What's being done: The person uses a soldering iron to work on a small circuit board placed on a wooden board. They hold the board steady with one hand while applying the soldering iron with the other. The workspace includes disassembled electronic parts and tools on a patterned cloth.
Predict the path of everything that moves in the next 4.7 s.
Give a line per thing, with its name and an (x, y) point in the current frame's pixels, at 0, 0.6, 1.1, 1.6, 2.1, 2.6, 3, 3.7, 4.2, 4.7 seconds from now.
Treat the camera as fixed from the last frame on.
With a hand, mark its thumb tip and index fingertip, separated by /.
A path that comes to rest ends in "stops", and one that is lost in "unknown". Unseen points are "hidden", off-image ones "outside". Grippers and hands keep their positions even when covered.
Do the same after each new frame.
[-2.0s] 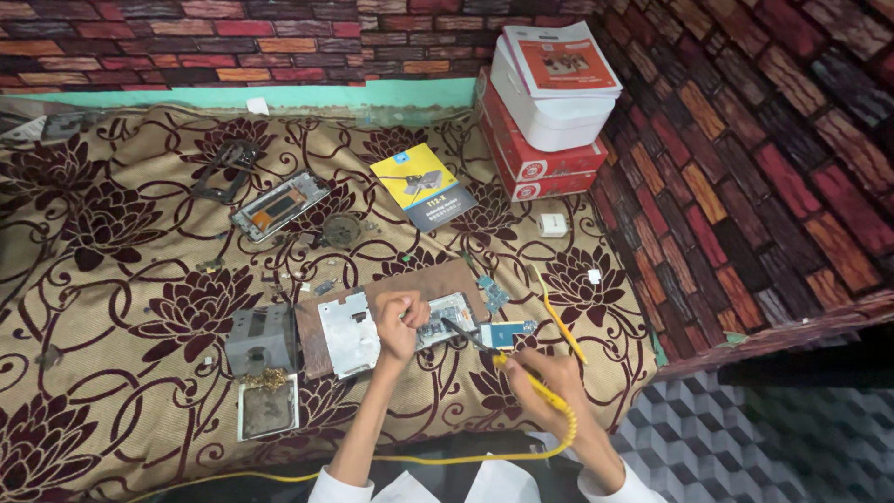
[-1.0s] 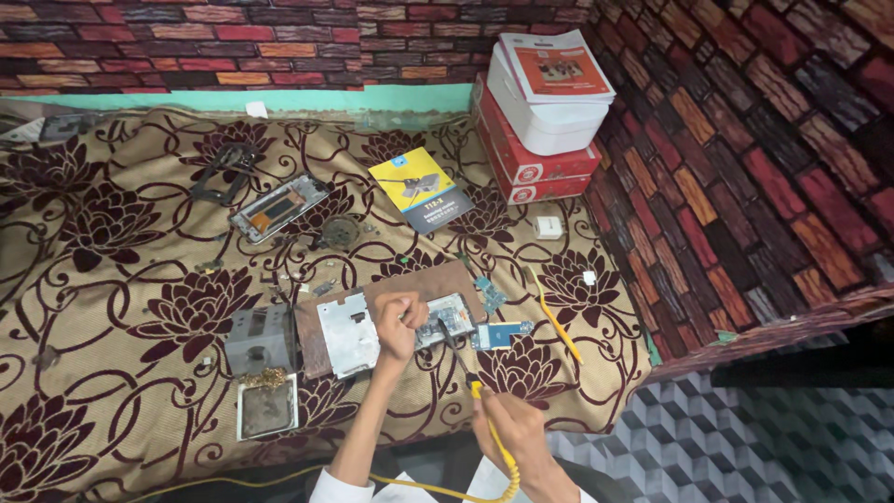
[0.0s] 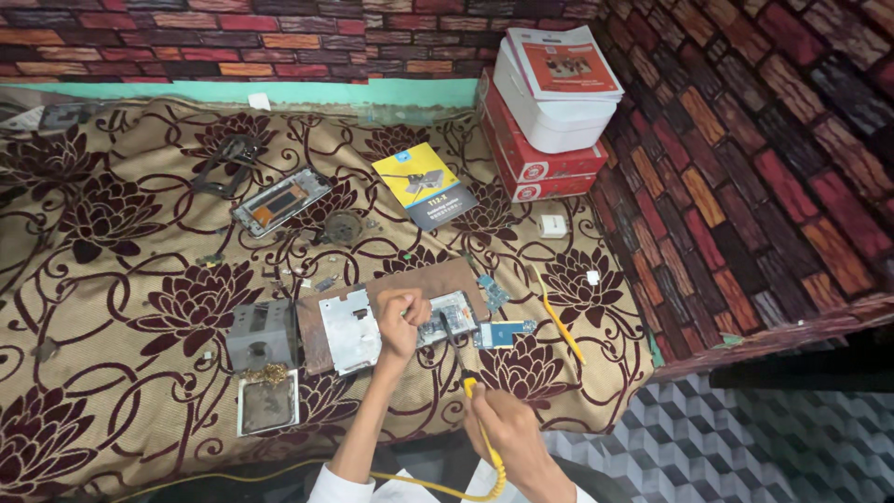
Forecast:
yellow soldering iron: (471, 387) (469, 388) (481, 396) (501, 353) (499, 367) (506, 334) (512, 337) (503, 352) (508, 343) (509, 319)
left hand: (406, 296)/(403, 318) (405, 294)/(403, 316) (407, 292)/(402, 314) (402, 286)/(397, 309) (404, 282)/(398, 306) (401, 285)/(397, 307) (403, 284)/(399, 306) (394, 283)/(392, 304) (393, 286)/(390, 309) (401, 289)/(398, 309)
right hand: (463, 405)/(467, 379) (460, 402)/(464, 379) (475, 402)/(480, 388) (507, 345)/(502, 357) (507, 365)/(504, 378) (513, 326)/(514, 346) (516, 326)/(516, 340) (509, 342)/(505, 356) (514, 338)/(516, 354) (516, 310)/(512, 327)

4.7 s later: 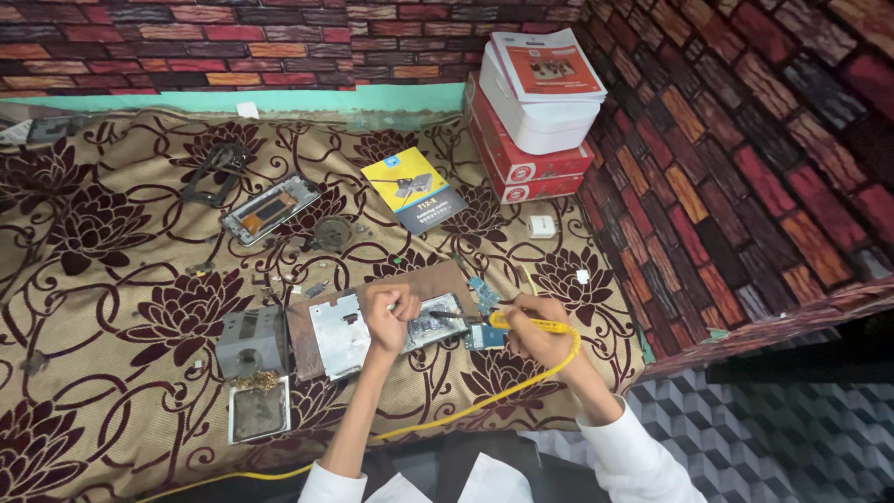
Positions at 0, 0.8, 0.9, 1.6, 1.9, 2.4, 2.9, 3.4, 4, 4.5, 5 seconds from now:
right hand: (508, 311)/(505, 328) (500, 316)/(503, 331) (500, 321)/(506, 335) (507, 336)/(515, 351) (507, 321)/(507, 338) (511, 313)/(511, 331) (509, 315)/(509, 334) (509, 319)/(509, 336) (503, 325)/(506, 340) (504, 318)/(503, 337) (500, 332)/(505, 344)

